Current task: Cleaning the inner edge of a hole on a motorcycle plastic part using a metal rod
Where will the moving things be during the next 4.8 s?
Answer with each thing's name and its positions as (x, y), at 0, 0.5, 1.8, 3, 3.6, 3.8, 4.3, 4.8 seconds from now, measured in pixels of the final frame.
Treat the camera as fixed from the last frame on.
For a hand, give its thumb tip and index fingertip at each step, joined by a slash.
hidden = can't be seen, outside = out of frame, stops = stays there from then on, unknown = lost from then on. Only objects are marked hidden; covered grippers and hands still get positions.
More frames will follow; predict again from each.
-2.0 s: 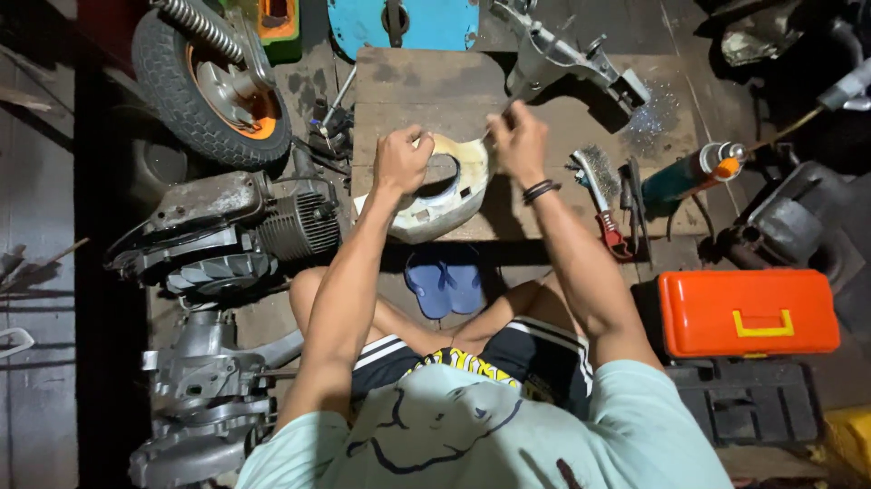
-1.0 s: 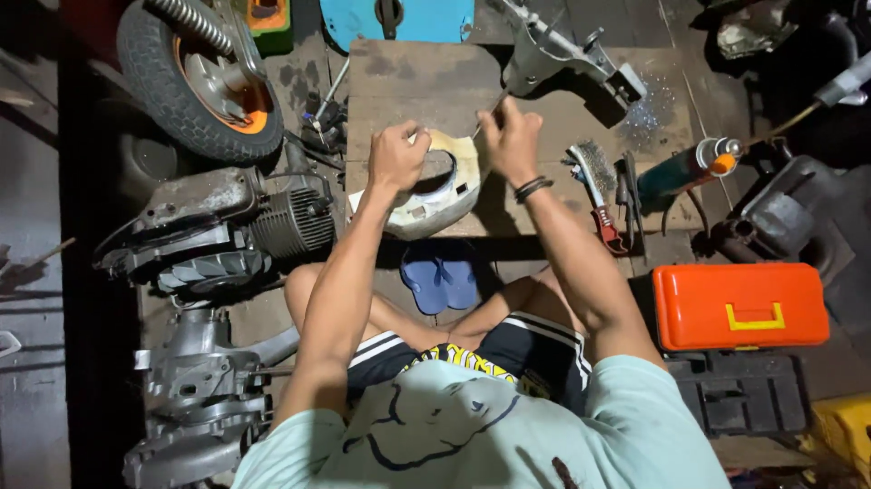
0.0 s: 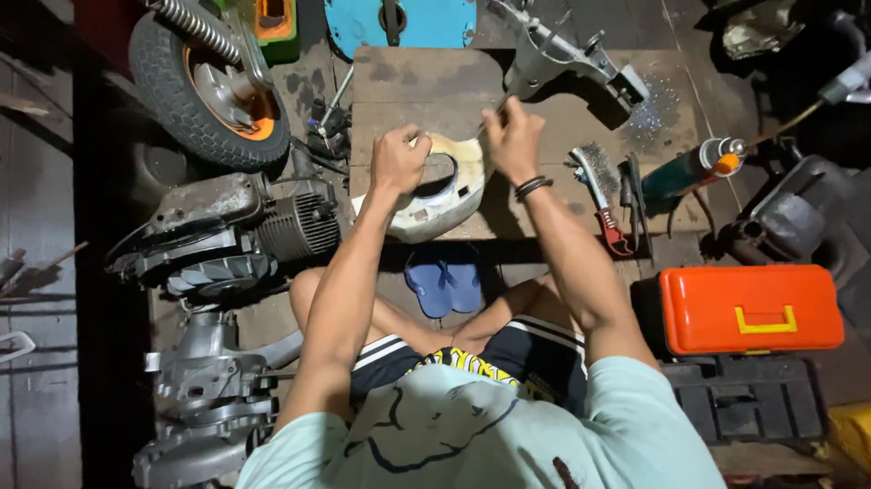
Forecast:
thin metal rod: (524, 79) (537, 66) (537, 89) stops
right hand: (484, 116)/(495, 118) (493, 110)/(501, 117) (504, 118)/(506, 118) (496, 119)/(505, 110) (501, 114)/(513, 128) (501, 116)/(512, 116) (490, 126)/(502, 129) (486, 133)/(501, 129)

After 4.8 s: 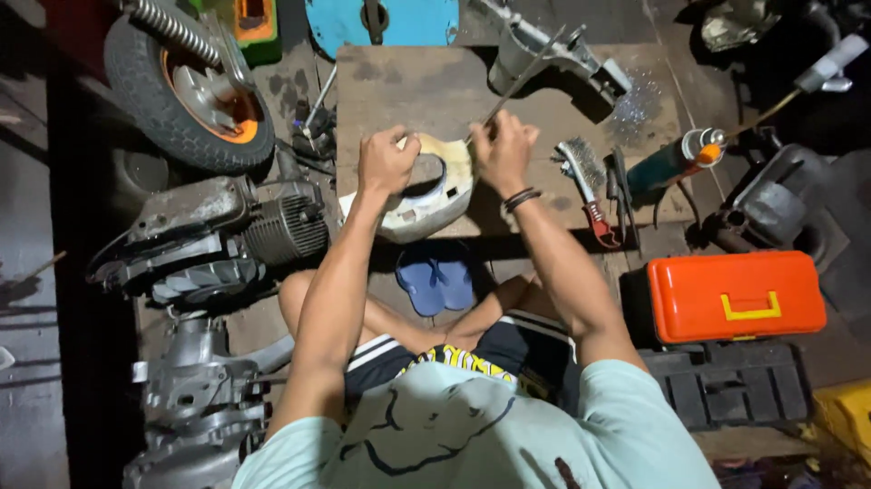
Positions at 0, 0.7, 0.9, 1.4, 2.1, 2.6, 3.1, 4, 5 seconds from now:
thin metal rod: (519, 83) (519, 90) (525, 84) (545, 88) (537, 83) (532, 80) (539, 78) (538, 80) (542, 88)
right hand: (473, 129)/(487, 125) (482, 121)/(497, 123) (478, 126)/(484, 130) (505, 119)/(500, 130) (494, 121)/(497, 127) (489, 124)/(494, 129) (498, 116)/(497, 119) (496, 120)/(495, 121) (502, 124)/(503, 126)

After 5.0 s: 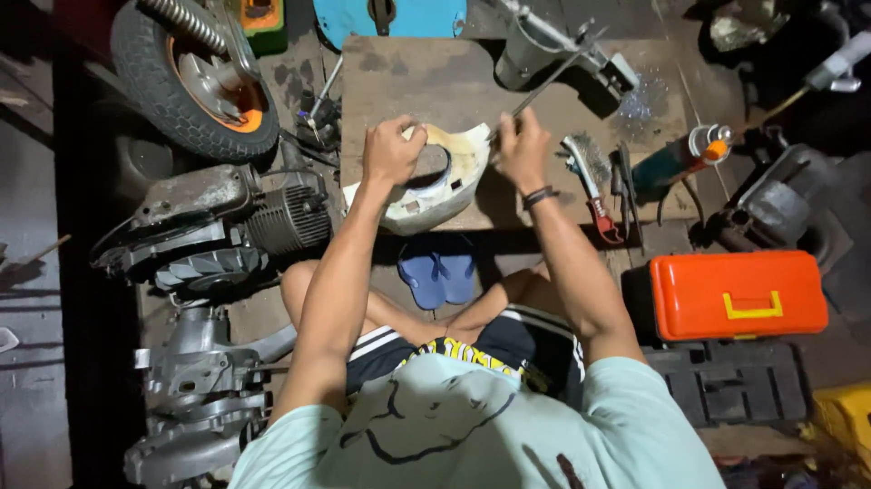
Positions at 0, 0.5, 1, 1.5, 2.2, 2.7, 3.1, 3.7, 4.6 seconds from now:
white plastic handlebar cover: (448, 186) (448, 186) (446, 188) (446, 188) (448, 193) (418, 122) (426, 135) (441, 164) (447, 160)
thin metal rod: (548, 82) (542, 75) (538, 77) (542, 75) (581, 132) (570, 176) (511, 146) (532, 148) (509, 160)
left hand: (427, 128)/(419, 137) (428, 127)/(415, 141) (424, 129)/(412, 141) (429, 124)/(415, 140) (426, 126)/(429, 130) (474, 161)/(445, 173) (472, 170)/(446, 178) (446, 161)/(430, 165) (448, 146)/(429, 158)
right hand: (507, 117)/(508, 119) (491, 122)/(497, 126) (499, 120)/(501, 120) (496, 118)/(500, 118) (570, 117)/(571, 117) (556, 136)/(566, 127) (500, 119)/(539, 103) (543, 116)/(548, 111) (487, 124)/(497, 125)

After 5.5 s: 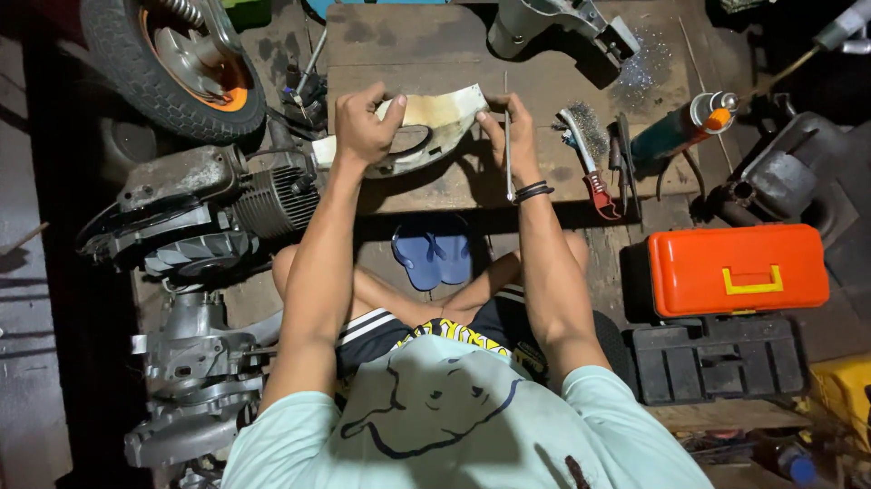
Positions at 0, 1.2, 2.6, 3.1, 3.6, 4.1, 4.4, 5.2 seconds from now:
white plastic handlebar cover: (429, 133) (479, 152) (485, 168) (486, 173) (484, 183) (479, 180) (477, 178) (480, 168)
thin metal rod: (508, 136) (547, 157) (574, 170) (585, 176) (595, 195) (587, 185) (582, 183) (615, 168)
left hand: (400, 97)/(377, 121) (430, 200)/(423, 220) (415, 207)/(411, 233) (394, 191)/(390, 220) (379, 187)/(377, 213) (378, 182)/(376, 208) (379, 181)/(373, 210) (347, 159)/(366, 198)
right hand: (477, 112)/(485, 101) (529, 121)/(528, 92) (549, 125)/(548, 99) (553, 133)/(561, 105) (558, 154)/(575, 126) (549, 145)/(565, 122) (545, 140)/(561, 120) (592, 130)/(595, 89)

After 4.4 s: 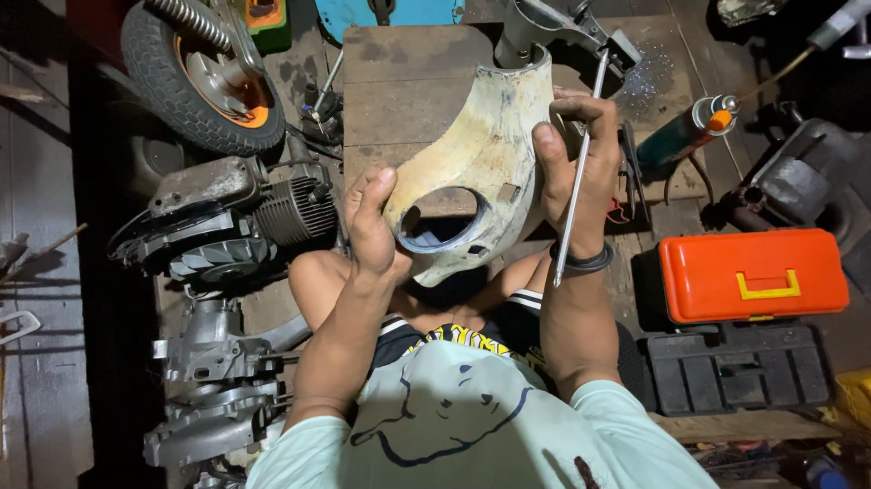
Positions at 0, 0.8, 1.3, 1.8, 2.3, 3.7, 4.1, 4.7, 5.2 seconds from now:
white plastic handlebar cover: (482, 166) (484, 156) (463, 119) (444, 120) (454, 188) (454, 165) (454, 167) stops
thin metal rod: (581, 166) (612, 151) (601, 195) (567, 205) (526, 184) (500, 135) (505, 137) (504, 132) (493, 123)
left hand: (389, 173)/(384, 201) (359, 152)/(377, 189) (324, 131)/(352, 172) (346, 137)/(369, 132) (439, 147)/(427, 127) (453, 147)/(431, 122) (454, 150)/(431, 124) stops
right hand: (544, 125)/(559, 108) (588, 114)/(591, 79) (551, 137)/(537, 136) (526, 129)/(515, 136) (471, 154)/(473, 164) (492, 102)/(482, 116) (482, 111)/(511, 102) (475, 124)/(476, 131) (465, 116)/(472, 127)

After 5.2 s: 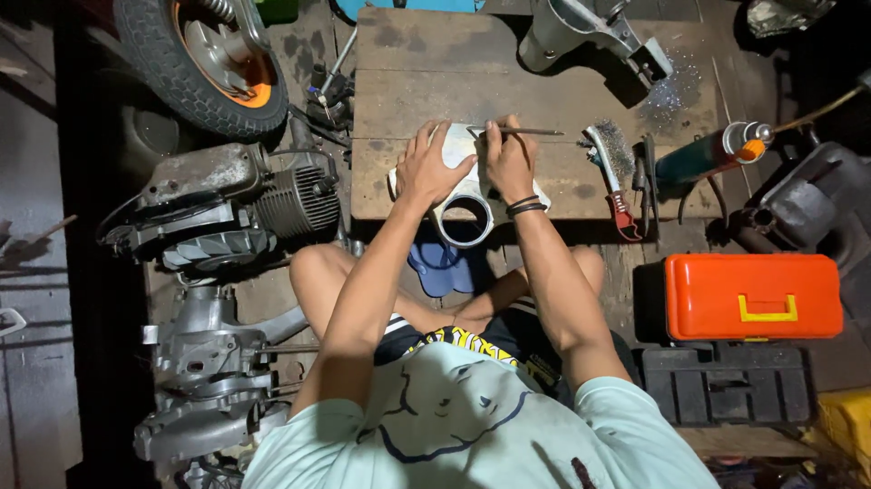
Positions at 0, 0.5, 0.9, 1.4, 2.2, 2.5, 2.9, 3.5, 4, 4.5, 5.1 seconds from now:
thin metal rod: (517, 130) (515, 131) (523, 139) (501, 142) (509, 131) (509, 135) (509, 129) (520, 133) (523, 131) (518, 135) (516, 134)
left hand: (475, 159)/(449, 122) (475, 159)/(442, 127) (474, 159)/(441, 127) (475, 159)/(441, 127) (476, 157)/(441, 129) (474, 160)/(442, 128) (474, 160)/(441, 128) (472, 157)/(440, 124) (459, 122)/(448, 114) stops

